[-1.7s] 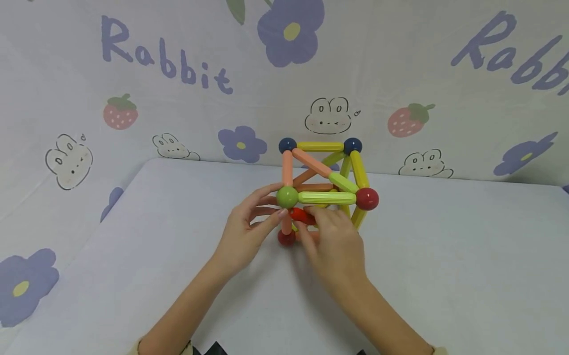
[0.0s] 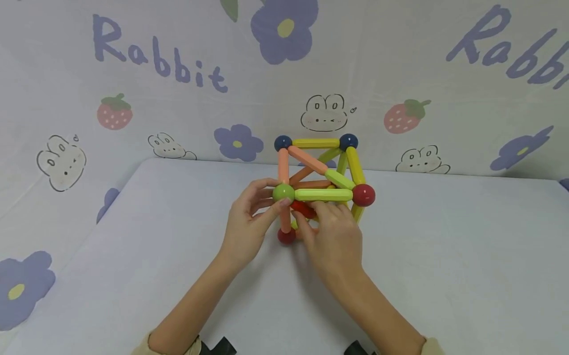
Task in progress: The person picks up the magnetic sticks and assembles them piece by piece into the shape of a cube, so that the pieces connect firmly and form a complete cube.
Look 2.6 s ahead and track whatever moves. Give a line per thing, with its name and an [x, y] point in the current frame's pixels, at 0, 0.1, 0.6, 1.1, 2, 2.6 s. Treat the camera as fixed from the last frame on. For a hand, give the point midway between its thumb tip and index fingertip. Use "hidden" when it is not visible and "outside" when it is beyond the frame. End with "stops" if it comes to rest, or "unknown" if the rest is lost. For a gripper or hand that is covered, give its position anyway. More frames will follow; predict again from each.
left hand: [291, 192] [291, 192] [290, 195] [309, 212] stops
right hand: [304, 205] [305, 207] [357, 216] [342, 223] [338, 226] [338, 227]

